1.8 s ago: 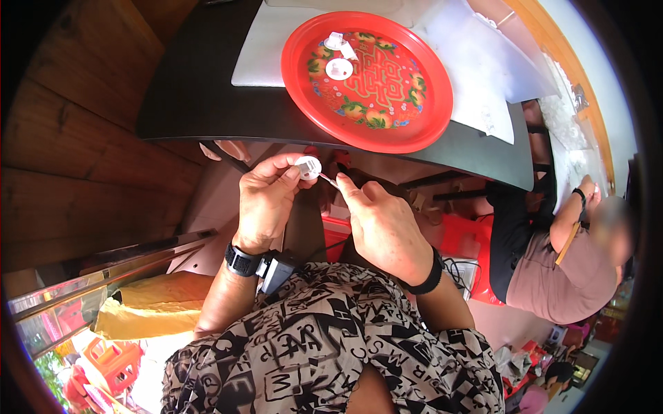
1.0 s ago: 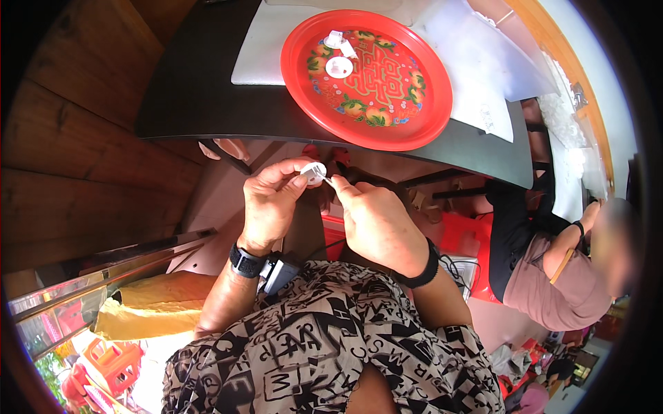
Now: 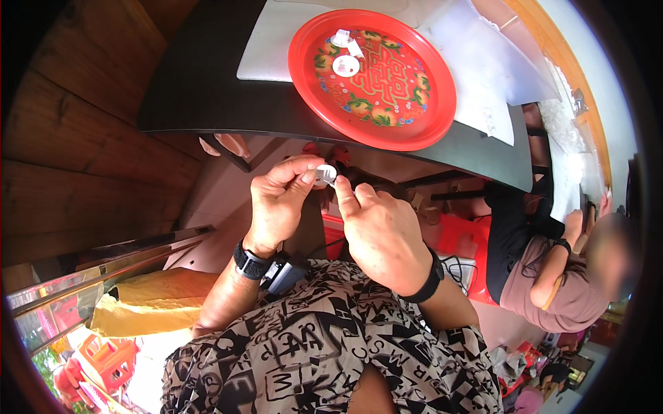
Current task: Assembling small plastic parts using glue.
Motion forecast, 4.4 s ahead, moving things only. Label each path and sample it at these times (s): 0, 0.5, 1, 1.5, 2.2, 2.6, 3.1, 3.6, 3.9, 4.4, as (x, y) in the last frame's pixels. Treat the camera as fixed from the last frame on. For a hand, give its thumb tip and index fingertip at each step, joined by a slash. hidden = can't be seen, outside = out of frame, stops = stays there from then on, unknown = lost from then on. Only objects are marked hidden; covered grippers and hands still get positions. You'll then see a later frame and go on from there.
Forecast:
purple-handled craft knife: (333, 184) (334, 178) (335, 177) (347, 197) (368, 231) (379, 237) (370, 235) (376, 213) (378, 202) (368, 173)
round white plastic part: (324, 175) (323, 167) (326, 166) (332, 175) (345, 205) (366, 222) (359, 217) (354, 198) (346, 187) (341, 178)
left hand: (311, 174)/(319, 162) (309, 167)/(317, 156) (313, 165)/(323, 155) (320, 174)/(328, 162) (337, 216)/(340, 185) (358, 234)/(367, 207) (345, 221)/(358, 209) (348, 208)/(353, 186) (341, 197)/(342, 172) (336, 192)/(335, 163)
right hand: (357, 217)/(350, 180) (361, 210)/(353, 181) (358, 214)/(351, 174) (361, 217)/(354, 181) (387, 260)/(387, 228) (391, 270)/(395, 233) (389, 259)/(393, 237) (393, 244)/(392, 216) (386, 223)/(389, 196) (355, 188)/(361, 190)

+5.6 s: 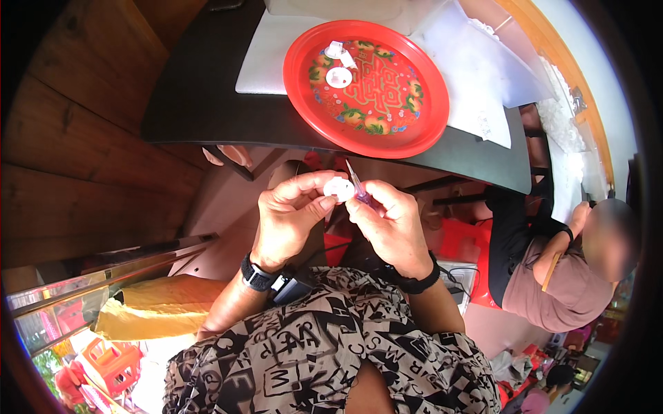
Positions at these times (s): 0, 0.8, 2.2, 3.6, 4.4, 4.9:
purple-handled craft knife: (358, 186) (534, 89) (351, 178) (348, 212) (346, 204) (351, 210)
round white plastic part: (339, 77) (339, 77) (326, 188) stops
left hand: (332, 199)/(334, 173) (323, 189)/(323, 161) (317, 200)/(323, 177) (323, 199)/(328, 182) stops
right hand: (349, 204)/(352, 202) (536, 53)/(523, 56) (333, 192)/(333, 187) (356, 231)/(350, 196) (360, 229)/(350, 184) (362, 233)/(354, 198)

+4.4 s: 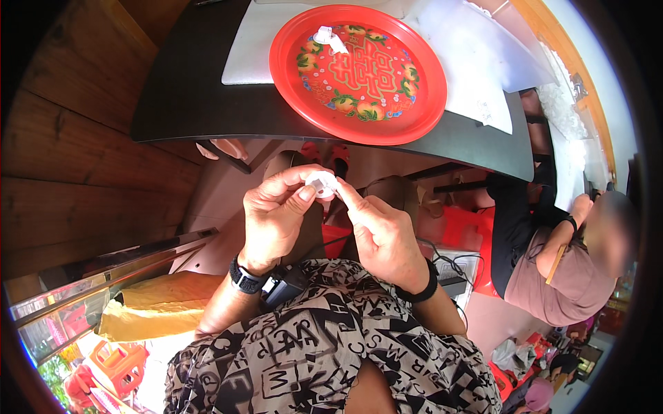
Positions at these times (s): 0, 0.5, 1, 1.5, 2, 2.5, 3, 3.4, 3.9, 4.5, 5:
purple-handled craft knife: (339, 197) (345, 203) (341, 194) (340, 192) (337, 182) (346, 192) (342, 193) (340, 196) (335, 191) (333, 191) (338, 195)
round white plastic part: (321, 184) (319, 184) (321, 182) (324, 183) (318, 173) (324, 170) (322, 171) (324, 173) (327, 176) (327, 184) (318, 182)
left hand: (316, 190)/(323, 173) (313, 187)/(320, 171) (315, 187)/(320, 170) (316, 190)/(323, 173) (314, 182)/(317, 163) (322, 184)/(320, 158) (321, 182)/(319, 157) (324, 184)/(320, 161) (326, 190)/(324, 169) (319, 190)/(324, 176) (317, 193)/(318, 170)
right hand: (355, 222)/(342, 176) (357, 226)/(347, 189) (360, 232)/(352, 187) (362, 225)/(355, 182) (359, 211)/(344, 178) (354, 218)/(346, 185) (346, 220)/(343, 186) (341, 224)/(340, 190) (344, 230)/(343, 189) (360, 226)/(350, 187) (367, 226)/(351, 189)

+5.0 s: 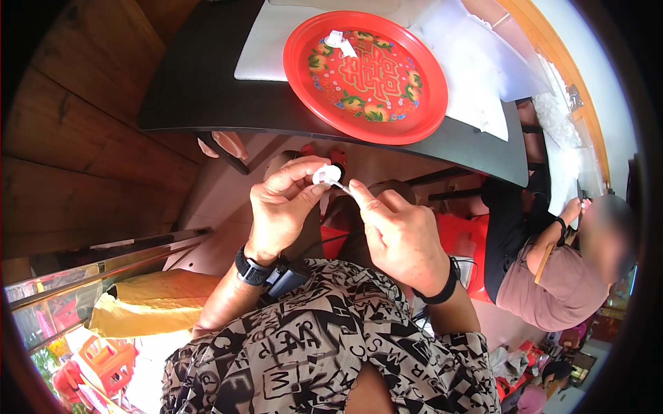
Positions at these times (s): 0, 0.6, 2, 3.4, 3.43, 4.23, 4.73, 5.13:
purple-handled craft knife: (345, 189) (341, 192) (340, 188) (351, 184) (350, 185) (353, 190) (367, 184) (380, 165)
round white plastic part: (326, 176) (332, 182) (325, 176) (333, 173) (334, 172) (335, 178) (330, 165) (363, 169)
left hand: (323, 187)/(326, 165) (323, 191)/(331, 174) (319, 186)/(321, 166) (325, 185)/(329, 161) (326, 184)/(330, 162) (326, 188)/(334, 169) (325, 176)/(331, 154) (348, 179)/(354, 144)
right hand: (371, 221)/(357, 184) (370, 225)/(357, 185) (355, 226)/(354, 187) (373, 219)/(364, 181) (372, 220)/(364, 181) (376, 209)/(365, 201) (375, 205)/(378, 186) (373, 174)/(388, 177)

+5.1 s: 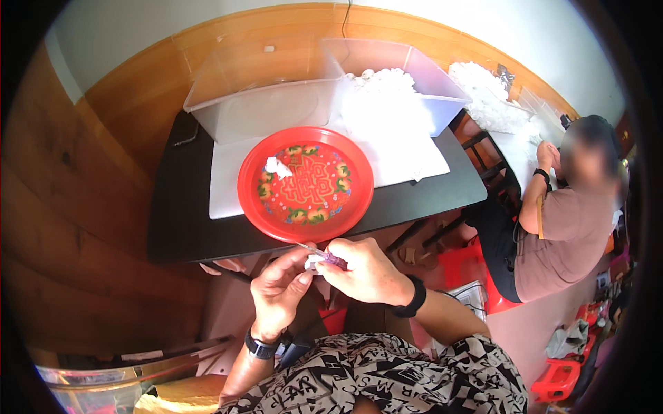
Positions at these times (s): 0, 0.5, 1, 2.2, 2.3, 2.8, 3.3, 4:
purple-handled craft knife: (325, 256) (343, 124) (270, 163) (319, 305) (319, 297) (353, 280) (328, 287) (313, 287)
round white plastic part: (284, 171) (284, 171) (277, 166) (327, 293) (322, 284) (343, 291) (300, 281) (293, 277)
left hand: (305, 274)/(301, 248) (255, 217)/(239, 203) (292, 237)/(256, 204) (325, 300)/(325, 282) (321, 294)/(321, 277) (335, 299)/(339, 280) (296, 287)/(297, 269) (287, 282)/(291, 268)
right hand: (321, 264)/(336, 262) (336, 132)/(345, 138) (289, 170)/(296, 169) (328, 308)/(328, 291) (325, 305)/(327, 287) (349, 293)/(349, 293) (335, 300)/(329, 284) (326, 300)/(307, 272)

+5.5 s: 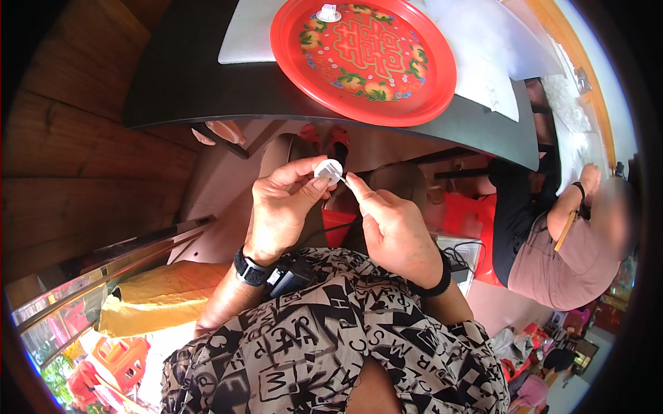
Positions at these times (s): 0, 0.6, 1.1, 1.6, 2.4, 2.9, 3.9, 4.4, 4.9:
purple-handled craft knife: (344, 181) (343, 185) (350, 187) (349, 188) (339, 180) (343, 178) (351, 179) (362, 185) (347, 185)
left hand: (324, 181)/(328, 161) (329, 190)/(336, 173) (325, 173)/(328, 149) (331, 180)/(330, 153) (331, 181)/(334, 159) (332, 176)/(337, 159) (330, 180)/(339, 162) (328, 179)/(331, 155) (329, 183)/(338, 162)
right hand: (366, 218)/(353, 176) (377, 209)/(352, 182) (360, 205)/(345, 177) (358, 207)/(344, 179) (355, 216)/(348, 176) (368, 219)/(361, 177) (370, 213)/(363, 176) (375, 216)/(368, 181) (372, 222)/(361, 181)

